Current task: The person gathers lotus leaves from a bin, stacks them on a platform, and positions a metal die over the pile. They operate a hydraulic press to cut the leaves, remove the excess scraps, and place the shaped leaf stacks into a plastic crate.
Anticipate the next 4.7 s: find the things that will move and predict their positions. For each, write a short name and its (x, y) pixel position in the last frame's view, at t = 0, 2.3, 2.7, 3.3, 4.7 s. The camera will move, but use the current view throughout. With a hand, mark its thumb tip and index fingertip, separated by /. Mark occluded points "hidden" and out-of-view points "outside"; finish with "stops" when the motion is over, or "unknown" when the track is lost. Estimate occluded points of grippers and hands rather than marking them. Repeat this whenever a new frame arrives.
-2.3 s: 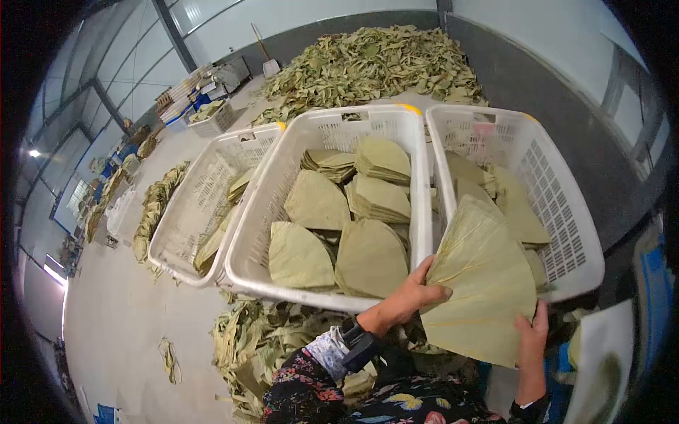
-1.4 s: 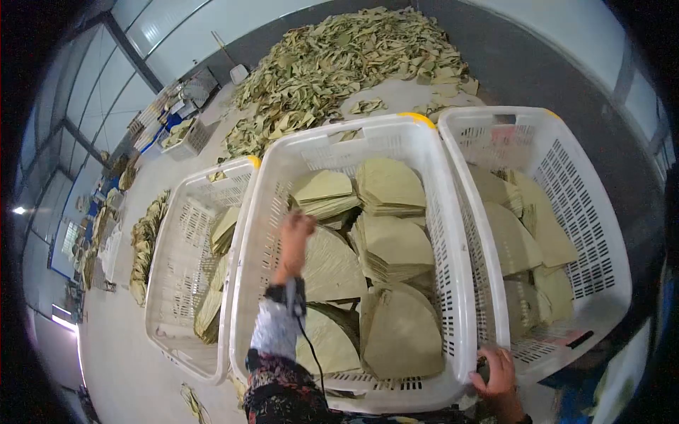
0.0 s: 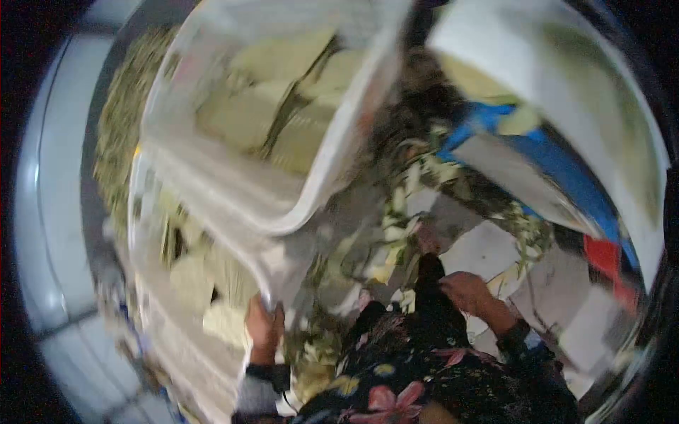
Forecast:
left hand: (277, 306)/(261, 294) outside outside outside (491, 421)/(496, 418)
right hand: (444, 291)/(441, 283) outside outside outside outside

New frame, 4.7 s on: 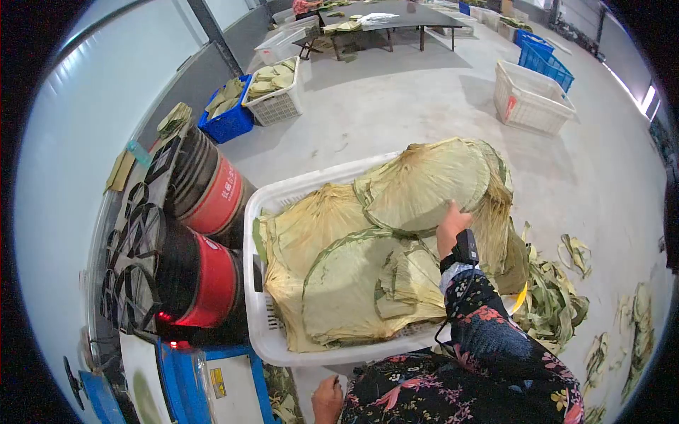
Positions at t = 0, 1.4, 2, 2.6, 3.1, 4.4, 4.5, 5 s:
thick stack of lotus leaves: (422, 188) (398, 185) (251, 340) (198, 414) outside outside (124, 420) (134, 416)
left hand: (338, 386)/(334, 377) (336, 394)/(332, 385) (238, 380)/(238, 363) outside outside outside outside outside
right hand: (450, 201)/(458, 208) (423, 187)/(429, 187) (284, 305)/(268, 278) outside/(175, 417) outside (131, 421)/(128, 413) (132, 416)/(129, 406) (138, 407)/(136, 396)

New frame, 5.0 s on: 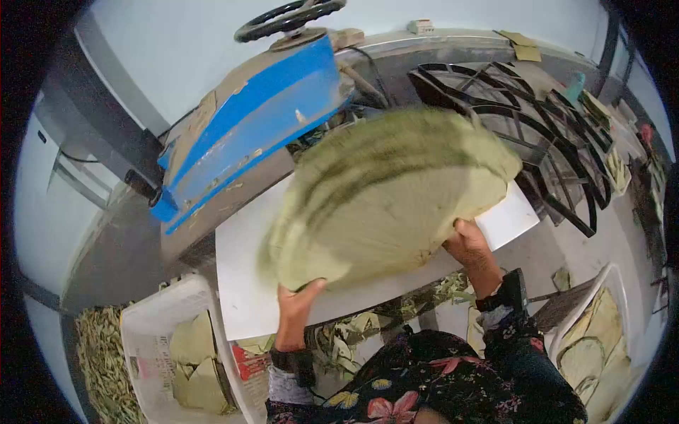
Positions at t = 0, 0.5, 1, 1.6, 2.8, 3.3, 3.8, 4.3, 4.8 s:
thick stack of lotus leaves: (390, 196) (385, 201) (367, 213) (365, 217) (380, 214) (369, 223) (360, 232) (380, 211) (356, 218)
fan-shaped black metal die: hidden hidden hidden hidden (567, 104) (567, 104) (563, 99) (529, 52) (384, 171)
left hand: (321, 278)/(307, 259) (327, 280)/(309, 259) (295, 245)/(292, 232) (397, 268)/(380, 244) (386, 267)/(372, 252) unknown
right hand: (453, 221)/(440, 196) (447, 220)/(430, 201) (420, 223)/(407, 218) (405, 225)/(403, 220) (539, 154)/(539, 141) unknown

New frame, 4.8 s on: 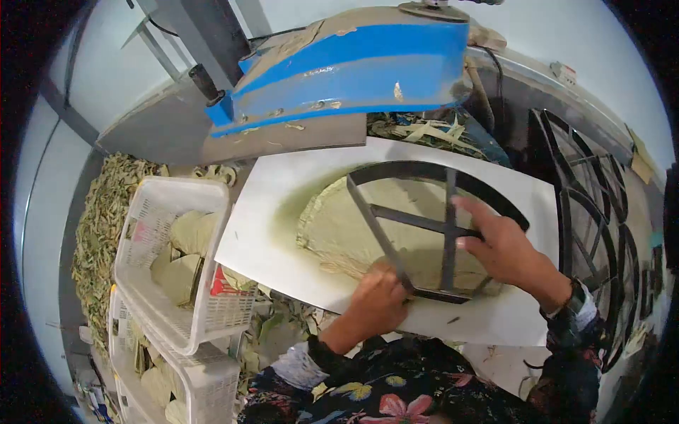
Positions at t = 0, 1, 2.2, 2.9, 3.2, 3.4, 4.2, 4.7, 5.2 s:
thick stack of lotus leaves: (393, 228) (391, 235) (396, 235) (405, 230) (401, 230) (404, 231) (506, 278) stops
fan-shaped black metal die: (437, 226) (402, 234) (406, 230) (409, 230) (409, 228) (408, 233) (399, 229) stops
blue press swing arm: (339, 74) (339, 74) (339, 74) (339, 74) (339, 74) (339, 74) (342, 82) (334, 96) (347, 144)
left hand: (401, 305)/(405, 284) (394, 304)/(400, 289) (397, 305)/(400, 291) (391, 298)/(405, 273) (393, 293)/(404, 273) (394, 294)/(404, 272) (214, 73)/(213, 75) (197, 107)/(198, 103) (157, 178)/(171, 150)
right hand: (466, 242)/(466, 210) (425, 242)/(418, 214) (418, 243)/(414, 212) (419, 248)/(414, 215) (422, 248)/(414, 217) (419, 249)/(416, 217) (381, 301)/(393, 275) (381, 305)/(393, 277) (358, 326)/(393, 285)

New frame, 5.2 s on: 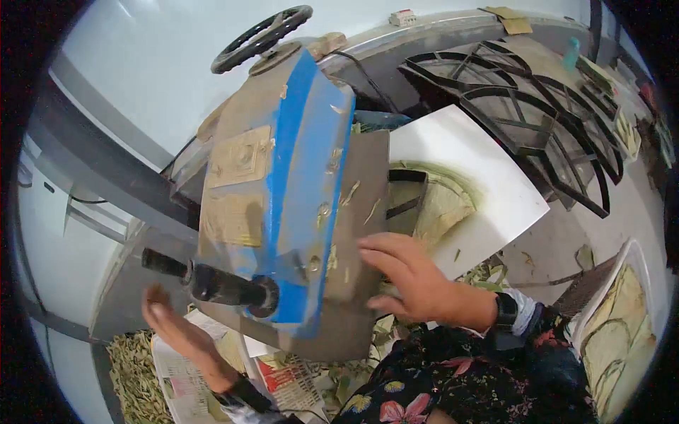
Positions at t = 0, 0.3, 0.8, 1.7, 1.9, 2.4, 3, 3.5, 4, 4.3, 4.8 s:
thick stack of lotus leaves: (430, 204) (430, 204) (430, 204) (430, 204) (430, 204) (430, 204) (357, 226) stops
fan-shaped black metal die: (406, 196) (406, 196) (406, 196) (406, 196) (406, 196) (406, 196) (406, 196) (406, 196) (366, 229) (364, 227) (360, 224)
blue press swing arm: (278, 196) (308, 187) (326, 185) (330, 195) (316, 197) (271, 197) (245, 165) stops
arc-shaped bunch of leaf offcuts: hidden hidden hidden hidden hidden hidden (433, 205) (378, 203) hidden hidden hidden
wedge-shaped bunch of leaf offcuts: hidden hidden hidden hidden hidden hidden (312, 276) (312, 276) (312, 276) (319, 273) (309, 385)
left hand: (162, 298)/(161, 277) (150, 272)/(166, 258) (177, 279)/(189, 255) (198, 285)/(205, 263) (169, 279)/(176, 264) (201, 280)/(172, 276) (413, 273)/(401, 236) (391, 301)/(376, 277) (390, 364)/(383, 353) (392, 293)/(389, 279) (368, 392)/(364, 383)
right hand: (371, 303)/(364, 252) (304, 267)/(286, 241) (373, 199)/(369, 226) (391, 214)/(378, 234) (324, 255)/(317, 247) (447, 175)/(470, 159) (434, 197)/(433, 187) (386, 192)/(372, 167) (379, 232)/(367, 217) (398, 218)/(390, 203) (372, 236)/(361, 220)

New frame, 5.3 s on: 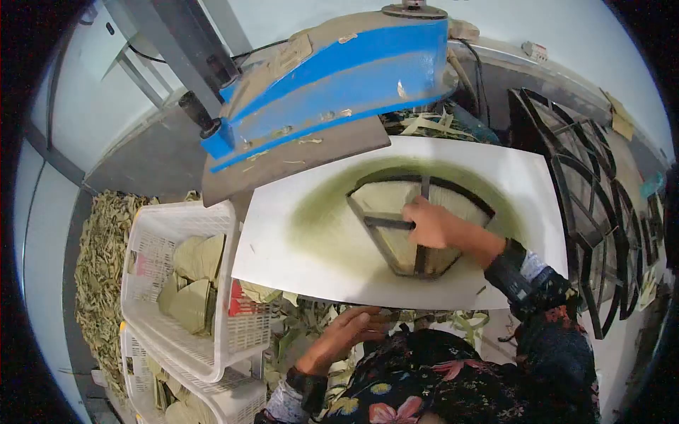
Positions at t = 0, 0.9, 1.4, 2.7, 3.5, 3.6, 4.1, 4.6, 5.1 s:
thick stack of lotus leaves: (414, 217) (339, 335) (287, 360) hidden hidden hidden hidden hidden hidden
fan-shaped black metal die: (421, 224) (494, 207) hidden (494, 280) hidden hidden hidden hidden hidden
left hand: (367, 315)/(380, 311) (329, 370)/(325, 362) (275, 408)/(262, 389) (277, 400)/(282, 394) outside outside outside outside outside
right hand: (414, 237)/(411, 221) (499, 218)/(499, 195) (294, 383)/(283, 367) (329, 421)/(332, 411) unknown

